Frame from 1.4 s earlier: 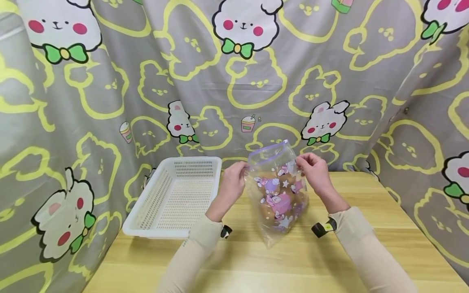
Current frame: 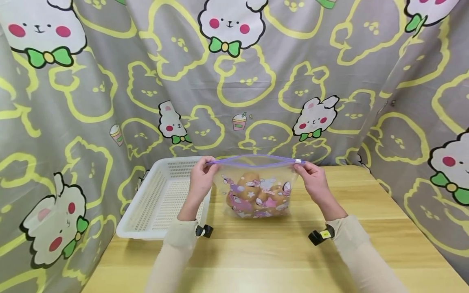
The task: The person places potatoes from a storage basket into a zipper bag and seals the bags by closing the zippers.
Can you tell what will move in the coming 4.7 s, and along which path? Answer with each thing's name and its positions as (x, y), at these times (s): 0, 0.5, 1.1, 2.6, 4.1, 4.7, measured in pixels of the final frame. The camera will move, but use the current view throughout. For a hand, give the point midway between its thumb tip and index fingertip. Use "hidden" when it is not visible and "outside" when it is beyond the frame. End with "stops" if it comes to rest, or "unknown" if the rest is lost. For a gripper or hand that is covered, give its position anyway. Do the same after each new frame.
clear printed zipper bag of potatoes: (257, 188) (258, 198) (259, 200) stops
left hand: (217, 163) (217, 172) (272, 164) (295, 165) (279, 166) (263, 164)

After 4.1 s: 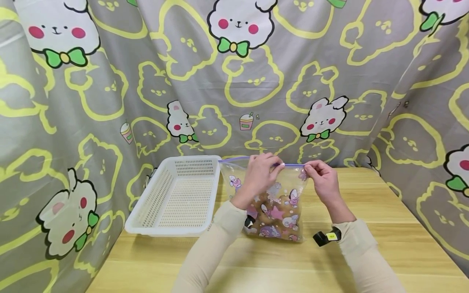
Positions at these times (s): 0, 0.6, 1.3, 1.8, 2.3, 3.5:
clear printed zipper bag of potatoes: (270, 203) (267, 202) (270, 201) (271, 202) (270, 203) (272, 192)
left hand: (285, 167) (269, 165) (243, 165) (231, 166) (224, 169) (238, 170)
right hand: (308, 167) (309, 167) (312, 166) (316, 167) (318, 169) (304, 162)

